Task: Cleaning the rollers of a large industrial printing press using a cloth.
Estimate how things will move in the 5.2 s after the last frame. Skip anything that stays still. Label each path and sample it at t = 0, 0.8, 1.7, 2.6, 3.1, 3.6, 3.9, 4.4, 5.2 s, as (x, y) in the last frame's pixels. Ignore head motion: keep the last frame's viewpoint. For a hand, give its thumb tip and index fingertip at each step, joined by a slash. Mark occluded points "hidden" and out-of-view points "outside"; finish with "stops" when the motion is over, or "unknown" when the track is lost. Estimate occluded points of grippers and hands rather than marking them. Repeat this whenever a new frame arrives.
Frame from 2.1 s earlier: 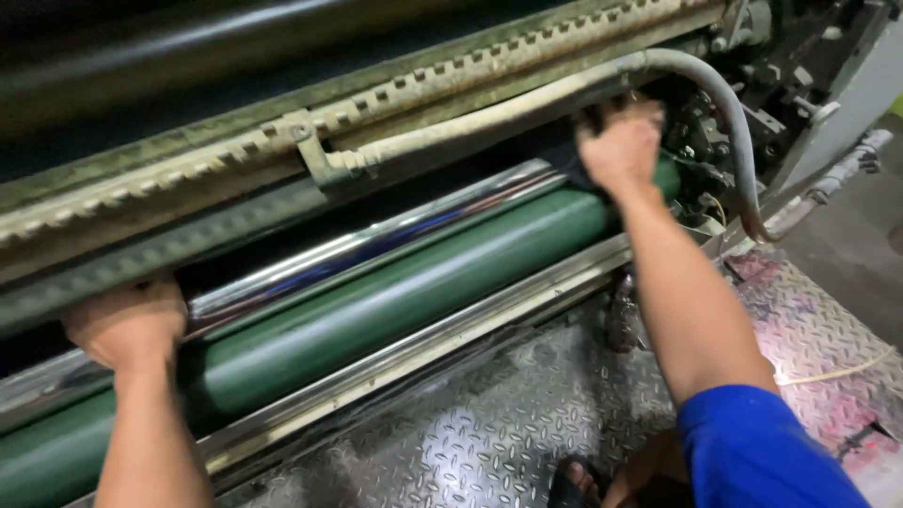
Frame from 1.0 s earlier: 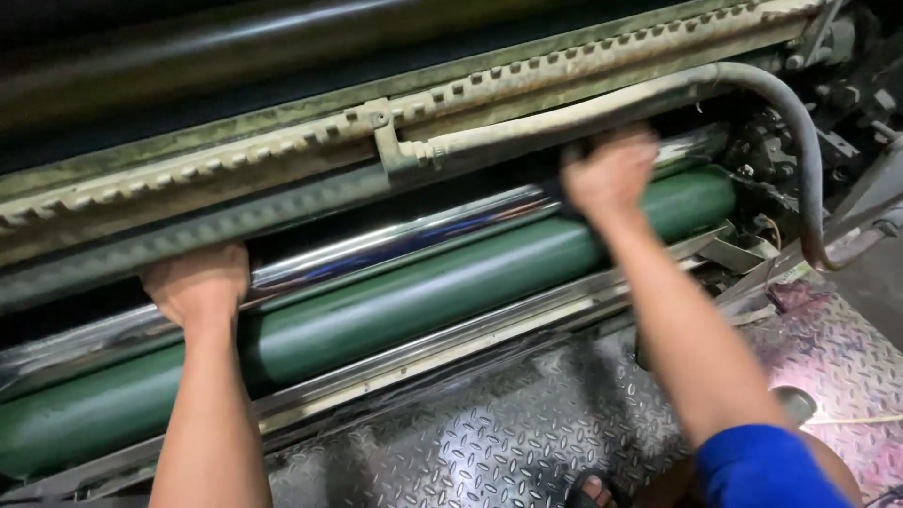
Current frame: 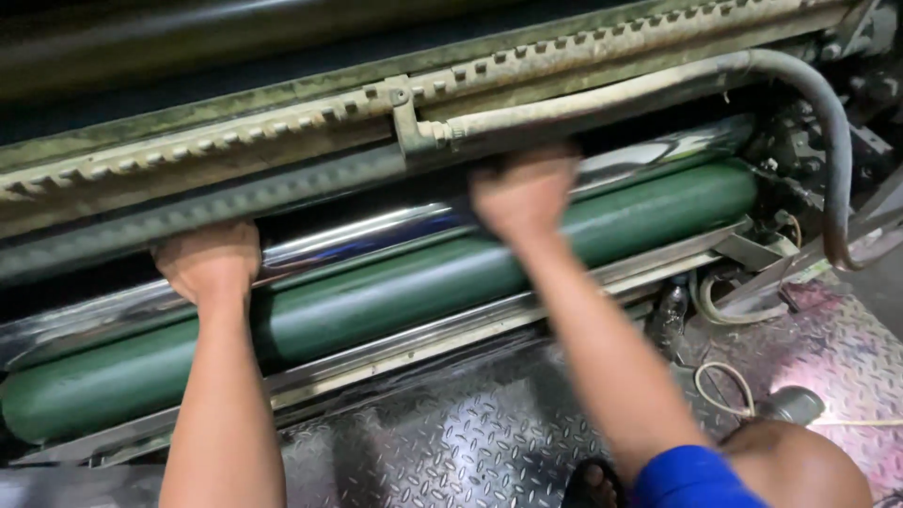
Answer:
dark cleaning cloth: (487, 195) (675, 151) (629, 169) (565, 174) (280, 276) (629, 170) (325, 244) (555, 189) (422, 232)
left hand: (234, 221)/(225, 231) (241, 220)/(219, 221) (233, 226)/(218, 237) (220, 223)/(212, 236) (217, 229)/(205, 242) (217, 227)/(209, 247) (213, 228)/(202, 243) (218, 219)/(205, 236) (206, 221)/(190, 231)
right hand: (485, 169)/(512, 158) (672, 120)/(709, 107) (616, 134)/(654, 115) (564, 145)/(598, 119) (276, 251)/(289, 223) (618, 128)/(648, 119) (331, 216)/(352, 198) (554, 157)/(575, 127) (421, 208)/(437, 177)

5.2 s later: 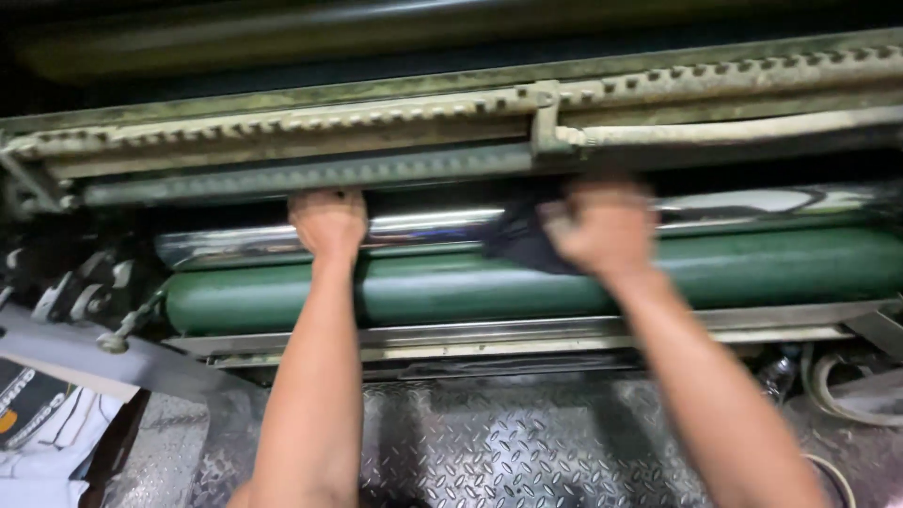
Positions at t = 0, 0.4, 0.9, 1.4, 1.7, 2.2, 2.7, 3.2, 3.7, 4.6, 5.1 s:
dark cleaning cloth: (543, 233) (642, 200) (429, 239) (615, 214) (389, 253) (678, 219) (423, 259) (796, 214) (484, 248) (409, 263) (344, 253)
left hand: (353, 183)/(337, 190) (352, 183)/(336, 195) (354, 184)/(339, 191) (354, 188)/(343, 198) (361, 189)/(339, 197) (358, 186)/(334, 188) (361, 190)/(335, 193) (361, 195)/(334, 197) (364, 187)/(348, 195) (352, 187)/(332, 188) (416, 232)/(376, 196)
right hand: (549, 209)/(571, 183) (653, 158)/(713, 147) (428, 220)/(451, 192) (611, 171)/(647, 147) (390, 232)/(407, 212) (666, 189)/(714, 176) (417, 286)/(409, 235) (776, 224)/(852, 191) (483, 263)/(481, 221) (398, 294)/(382, 244) (542, 197)/(555, 183)

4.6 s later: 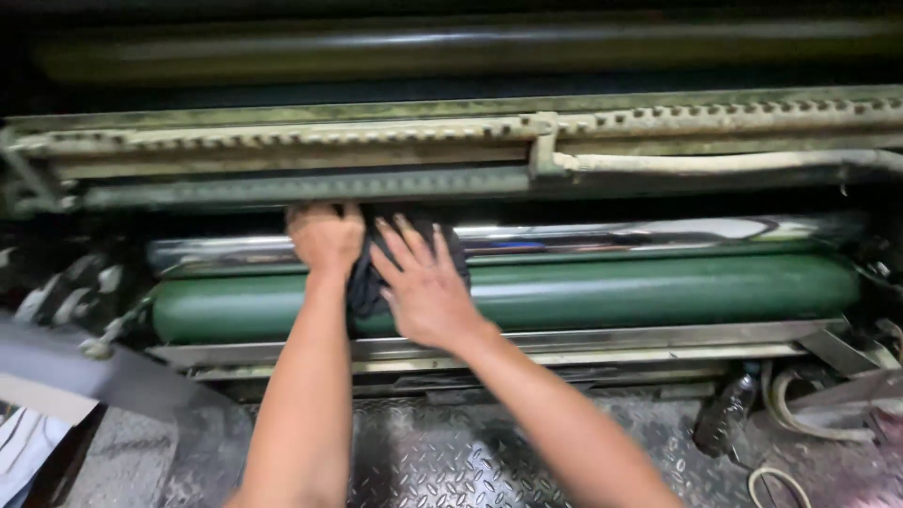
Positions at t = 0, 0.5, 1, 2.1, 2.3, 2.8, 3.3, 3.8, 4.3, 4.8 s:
dark cleaning cloth: (402, 268) (339, 257) (345, 250) (352, 249) (350, 247) (347, 247) (353, 245) (353, 246) (353, 247) (357, 255)
left hand: (346, 197)/(325, 197) (410, 239)/(373, 204) (430, 235)/(398, 199) (441, 217)/(419, 200) (438, 213)/(414, 198) (431, 205)/(405, 197) (437, 208)/(421, 196) stops
right hand: (391, 298)/(377, 249) (527, 212)/(539, 201) (530, 206)/(547, 183) (533, 191)/(538, 171) (495, 211)/(520, 197) (489, 208)/(514, 195) (486, 203)/(509, 192) (486, 207)/(513, 208) (486, 201)/(508, 193) (509, 168)/(528, 134)

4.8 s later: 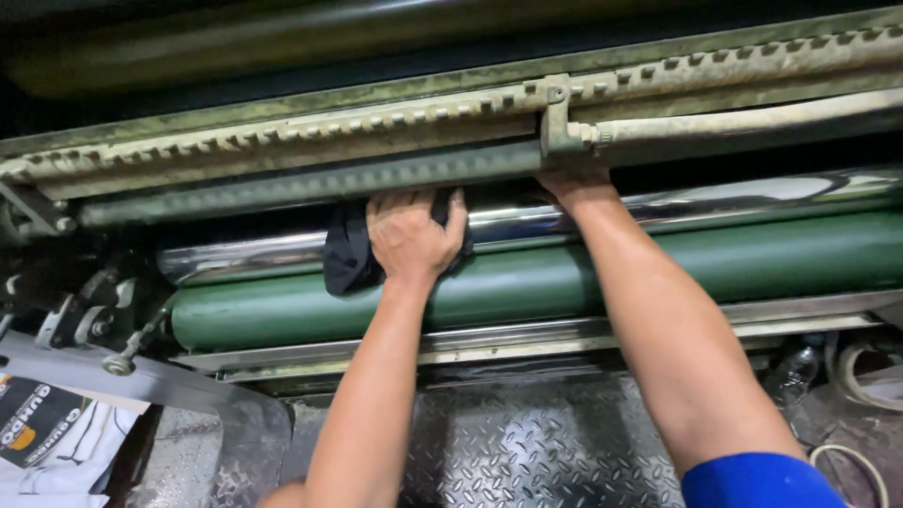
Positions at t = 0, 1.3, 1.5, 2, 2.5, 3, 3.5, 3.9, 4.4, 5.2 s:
dark cleaning cloth: (374, 244) (288, 259) (186, 279) (194, 280) (432, 249) (454, 257) (782, 215) (467, 266) (840, 221) (671, 227)
left hand: (461, 194)/(442, 180) (335, 212)/(305, 190) (218, 202)/(165, 206) (235, 224)/(191, 209) (518, 244)/(482, 198) (335, 222)/(321, 201) (335, 216)/(309, 197) (336, 219)/(312, 196) (345, 215)/(318, 202) (345, 214)/(317, 196)
right hand: (536, 137)/(556, 97) (531, 179)/(548, 182) (526, 179)/(548, 179) (524, 181)/(551, 178) (525, 179)/(546, 174) (421, 266)/(419, 212) (744, 173)/(794, 159) (419, 285)/(423, 229) (797, 191)/(859, 167) (624, 234)/(677, 184)

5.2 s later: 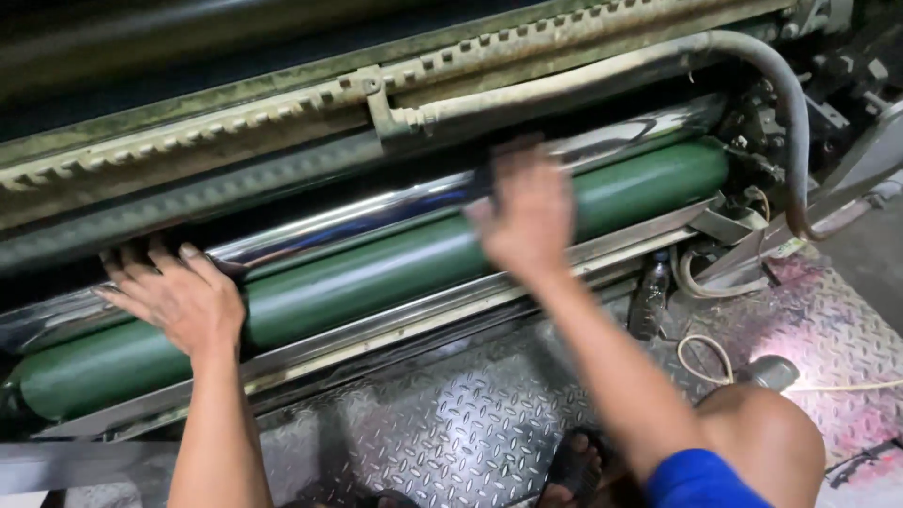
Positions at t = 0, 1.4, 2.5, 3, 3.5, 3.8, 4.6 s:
dark cleaning cloth: (508, 190) (519, 180) (601, 168) (315, 252) (525, 190) (264, 283) (270, 256)
left hand: (189, 250)/(152, 239) (153, 267)/(126, 258) (155, 265)/(106, 262) (148, 265)/(120, 253) (160, 270)/(115, 269) (153, 279)/(118, 259) (178, 274)/(119, 254)
right hand: (471, 206)/(502, 151) (478, 202)/(501, 151) (557, 148)/(603, 117) (313, 290)/(303, 237) (500, 190)/(521, 157) (254, 330)/(237, 284) (245, 292)/(238, 225)

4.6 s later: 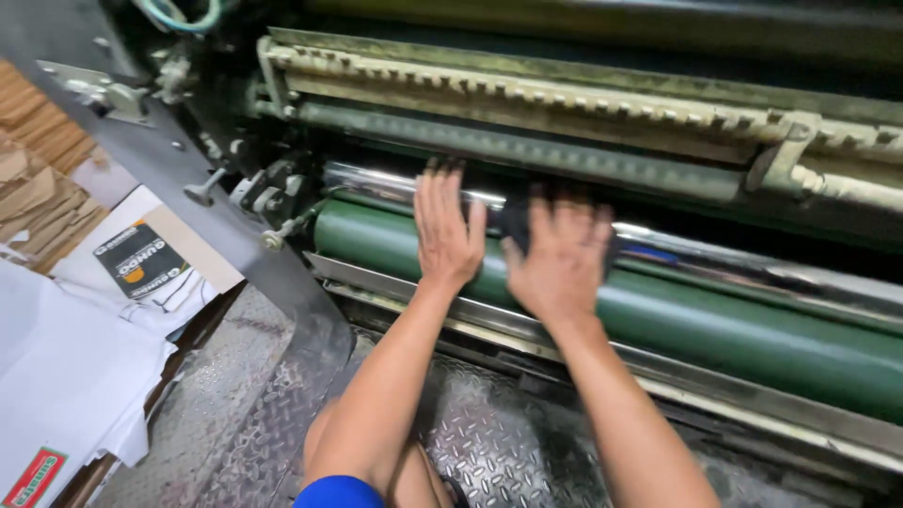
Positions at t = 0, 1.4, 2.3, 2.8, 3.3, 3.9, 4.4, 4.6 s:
dark cleaning cloth: (550, 233) (581, 232) (439, 179) (537, 236) (354, 214) (347, 213) (611, 295) (605, 297)
left hand: (484, 207)/(459, 170) (599, 230)/(580, 193) (446, 164)/(434, 167) (590, 285)/(560, 208) (393, 213)/(359, 197) (374, 232)/(345, 205) (630, 333)/(624, 279) (612, 338)/(627, 281)

